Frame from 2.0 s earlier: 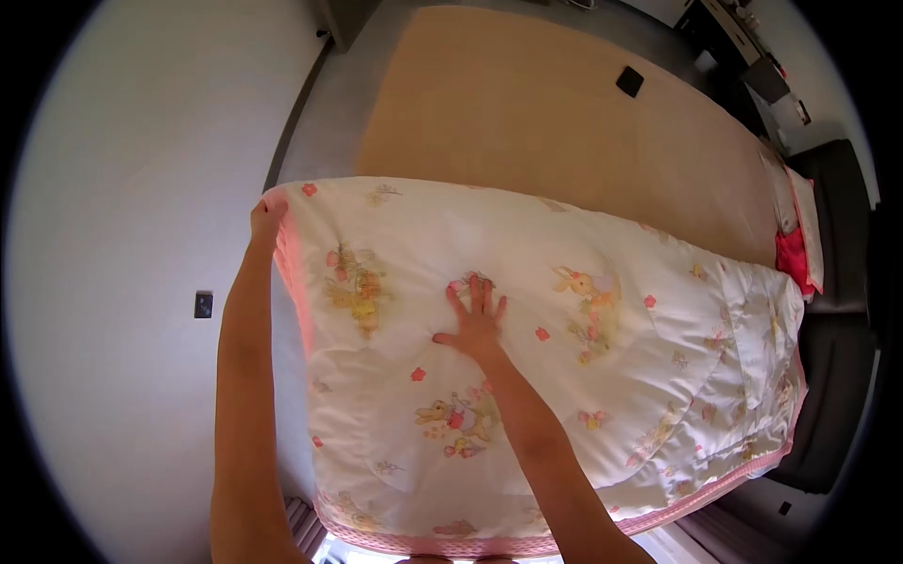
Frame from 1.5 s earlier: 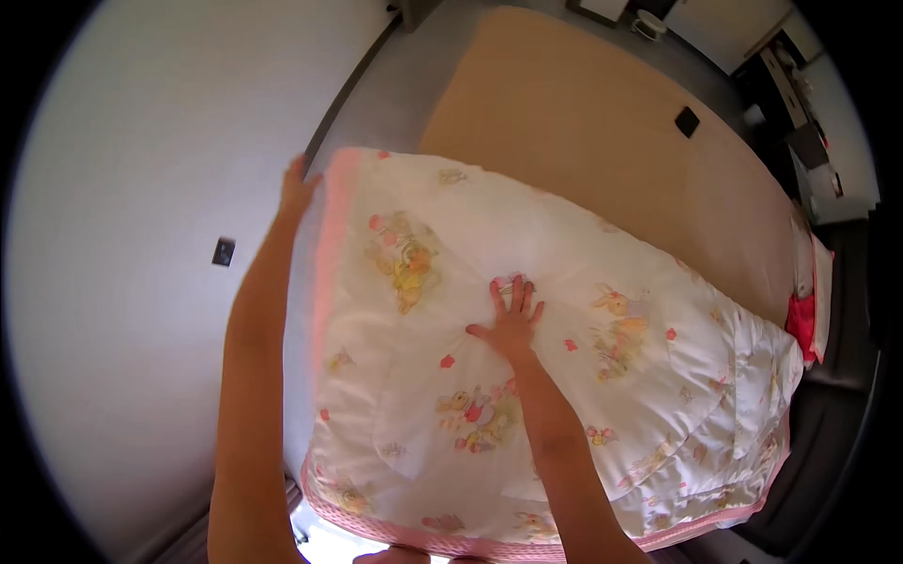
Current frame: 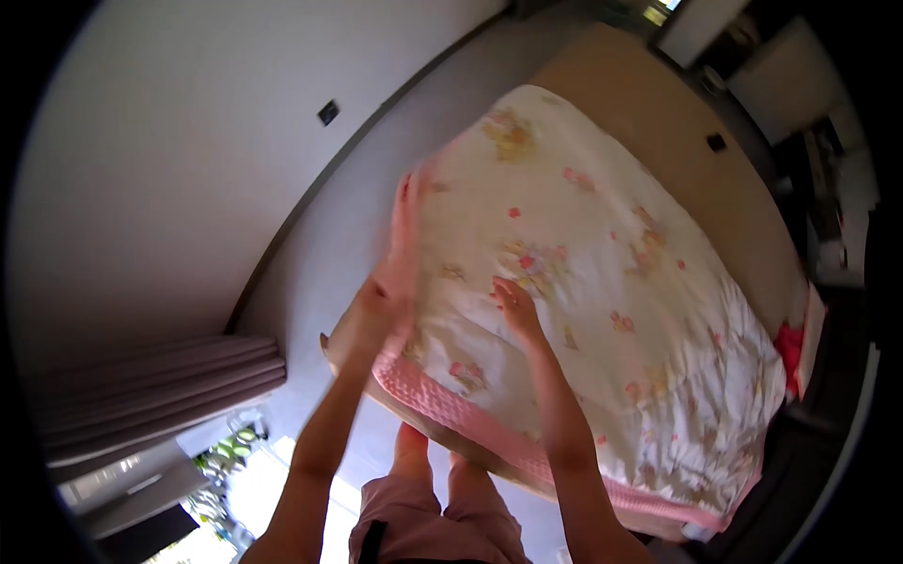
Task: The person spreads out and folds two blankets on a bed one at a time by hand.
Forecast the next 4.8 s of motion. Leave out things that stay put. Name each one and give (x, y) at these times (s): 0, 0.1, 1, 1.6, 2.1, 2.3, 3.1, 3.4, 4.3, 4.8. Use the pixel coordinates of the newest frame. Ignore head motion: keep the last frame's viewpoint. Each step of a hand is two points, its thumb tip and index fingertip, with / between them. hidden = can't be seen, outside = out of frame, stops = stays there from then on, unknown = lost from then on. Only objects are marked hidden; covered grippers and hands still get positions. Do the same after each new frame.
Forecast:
white patterned quilt with pink trim: (586, 310) (635, 340) (645, 382) (645, 385) (638, 382) (637, 380) (641, 377) (643, 382) (726, 498) (749, 494)
left hand: (403, 291)/(395, 281) (522, 395)/(519, 368) (577, 379)/(573, 361) (547, 438)/(551, 425) (505, 429)/(513, 421) (497, 436)/(503, 430) (612, 294)/(620, 269) (606, 253)/(622, 237) (780, 408)/(786, 389) (801, 413)/(807, 402)
right hand: (499, 286)/(495, 278) (556, 319)/(537, 318) (558, 412)/(564, 408) (555, 424)/(560, 417) (542, 438)/(540, 434) (529, 442)/(532, 437) (543, 416)/(558, 410) (560, 430)/(562, 422) (704, 547)/(702, 543) (739, 530)/(734, 530)

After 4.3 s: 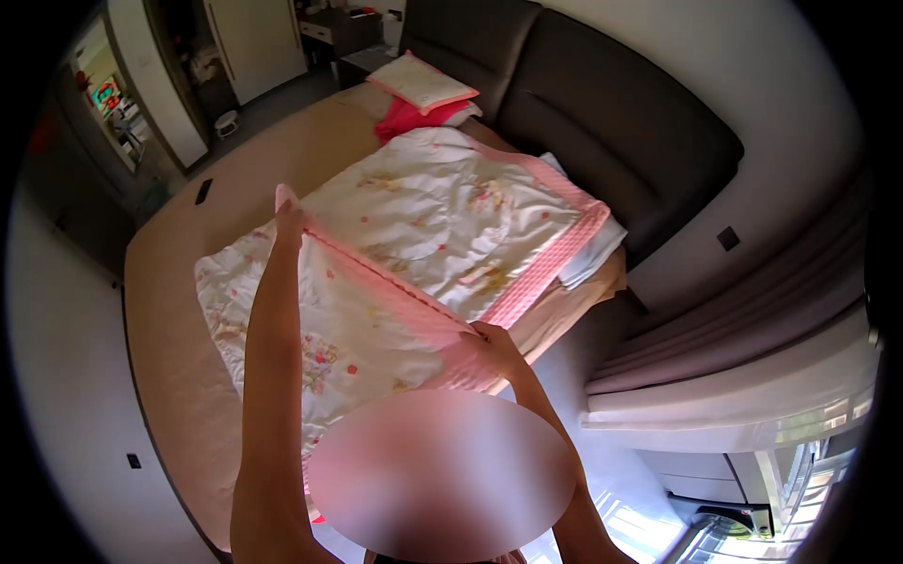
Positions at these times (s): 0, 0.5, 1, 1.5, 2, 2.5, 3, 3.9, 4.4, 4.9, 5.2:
white patterned quilt with pink trim: (395, 289) (474, 209) (507, 194) (464, 216) (415, 258) (372, 267) (370, 247) (191, 332) (217, 358) (199, 373) (221, 369)
left hand: (297, 207)/(288, 196) (389, 123)/(382, 114) (513, 148)/(505, 133) (482, 257)/(470, 248) (378, 410)/(366, 414) (373, 403)/(356, 398) (292, 298)/(302, 306) (110, 312)/(109, 306) (210, 482)/(204, 483) (189, 470)/(188, 470) (213, 489)/(216, 493)
right hand: (464, 334)/(464, 332) (546, 213)/(547, 223) (589, 197)/(593, 202) (582, 208)/(585, 203) (533, 236)/(524, 218) (340, 389)/(337, 364) (350, 367)/(348, 357) (160, 426)/(153, 407) (207, 453)/(201, 443) (229, 447)/(219, 443) (246, 465)/(232, 461)

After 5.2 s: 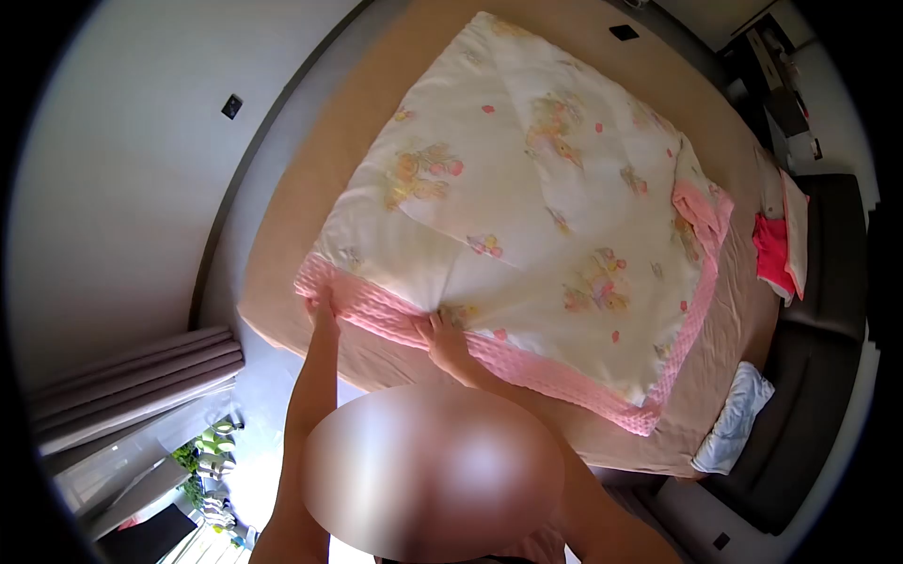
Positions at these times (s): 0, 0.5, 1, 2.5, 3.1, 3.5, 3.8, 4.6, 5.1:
white patterned quilt with pink trim: (529, 219) (595, 259) (653, 296) (639, 218) (633, 218) (648, 214) (656, 270) (659, 357) (591, 332)
left hand: (328, 283)/(320, 283) (538, 359)/(542, 358) (641, 411)/(637, 409) (676, 296)/(679, 267) (674, 298)/(676, 269) (677, 297)/(684, 270) (684, 383)/(685, 377) (627, 378)/(609, 365) (570, 392)/(562, 387)
right hand: (431, 332)/(420, 313) (632, 374)/(645, 360) (677, 404)/(675, 394) (722, 204)/(718, 207) (718, 195)/(720, 194) (732, 195)/(734, 190) (743, 255)/(746, 245) (694, 425)/(699, 423) (657, 420)/(662, 413)

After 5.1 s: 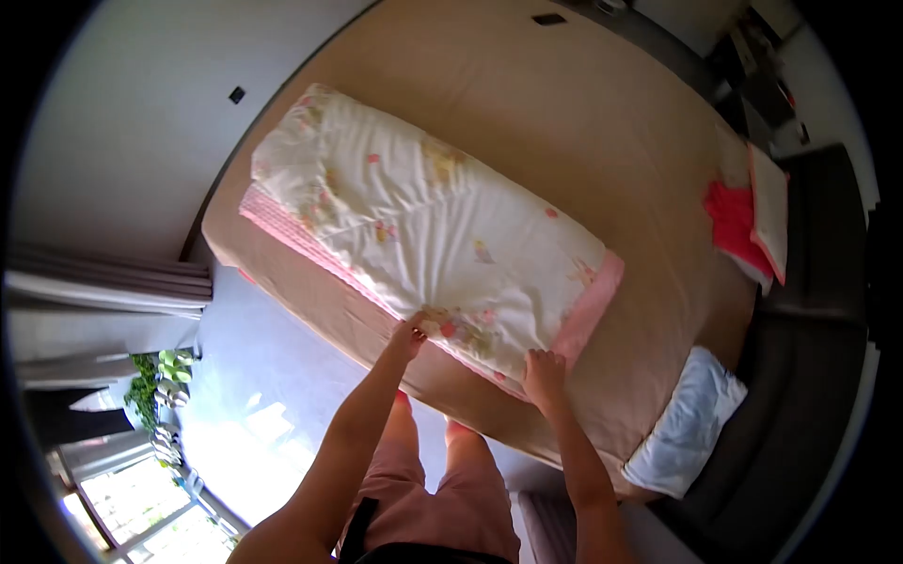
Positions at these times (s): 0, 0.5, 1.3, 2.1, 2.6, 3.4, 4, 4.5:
white patterned quilt with pink trim: (430, 240) (371, 198) (334, 165) (340, 182) (352, 183) (388, 212) (387, 208) (350, 198)
left hand: (420, 310)/(419, 308) (297, 205)/(311, 203) (301, 128)/(279, 108) (241, 189)/(245, 187) (275, 174)/(264, 157) (264, 169)/(267, 161) (266, 173)/(264, 161) (260, 175)/(257, 163)
right hand: (523, 363)/(531, 355) (351, 253)/(350, 233) (335, 233)/(340, 205) (309, 236)/(313, 212) (318, 209)/(328, 186) (320, 236)/(325, 222) (428, 196)/(430, 195) (237, 237)/(241, 240)

